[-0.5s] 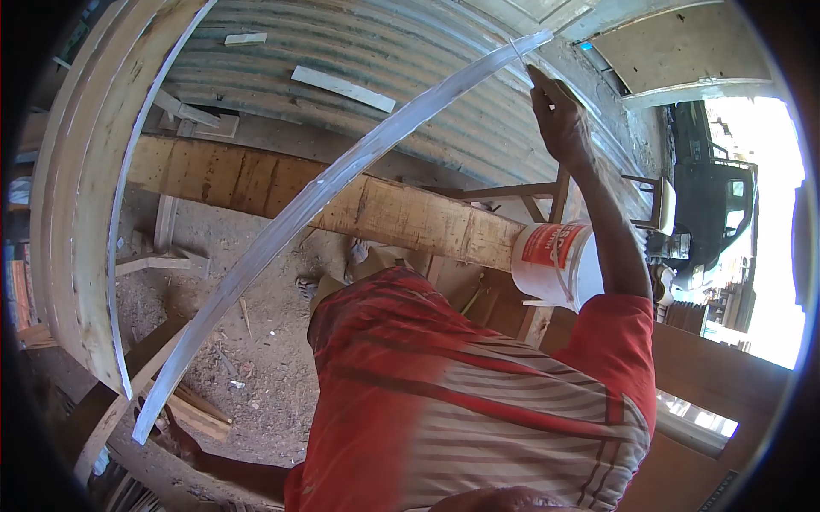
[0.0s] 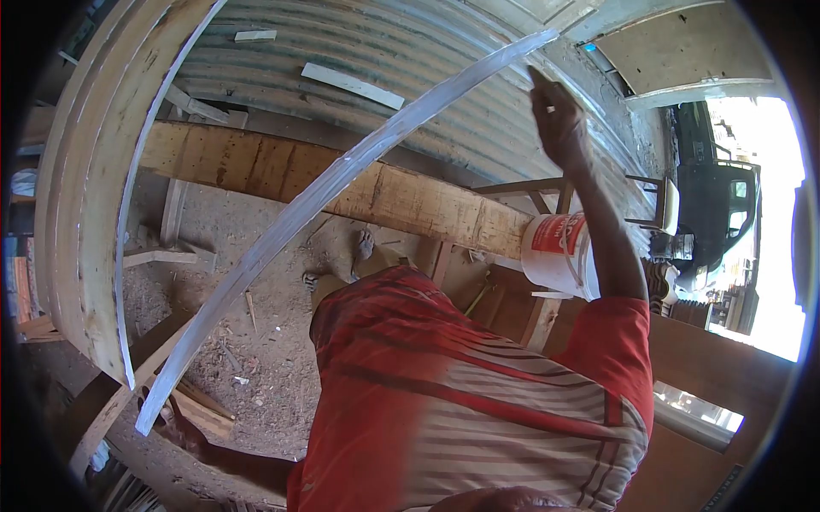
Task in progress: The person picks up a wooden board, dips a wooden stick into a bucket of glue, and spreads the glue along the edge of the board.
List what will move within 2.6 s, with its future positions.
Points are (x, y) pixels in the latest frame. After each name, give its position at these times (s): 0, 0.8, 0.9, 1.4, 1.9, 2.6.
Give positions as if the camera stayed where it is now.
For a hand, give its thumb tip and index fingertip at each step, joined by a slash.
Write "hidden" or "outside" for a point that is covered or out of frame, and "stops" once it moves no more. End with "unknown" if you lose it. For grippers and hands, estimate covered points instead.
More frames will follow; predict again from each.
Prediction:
long wooden board with glue-coated edge: (324, 189) (315, 194) (313, 193) (303, 195) (309, 185) (294, 200)
small wooden glue stick: (529, 68) (441, 113) (408, 148) (399, 162) (333, 247) (591, 162)
right hand: (532, 97)/(528, 72) (452, 164)/(441, 128) (428, 192)/(412, 158) (428, 195)/(405, 162) (389, 267)/(361, 244) (569, 176)/(569, 152)

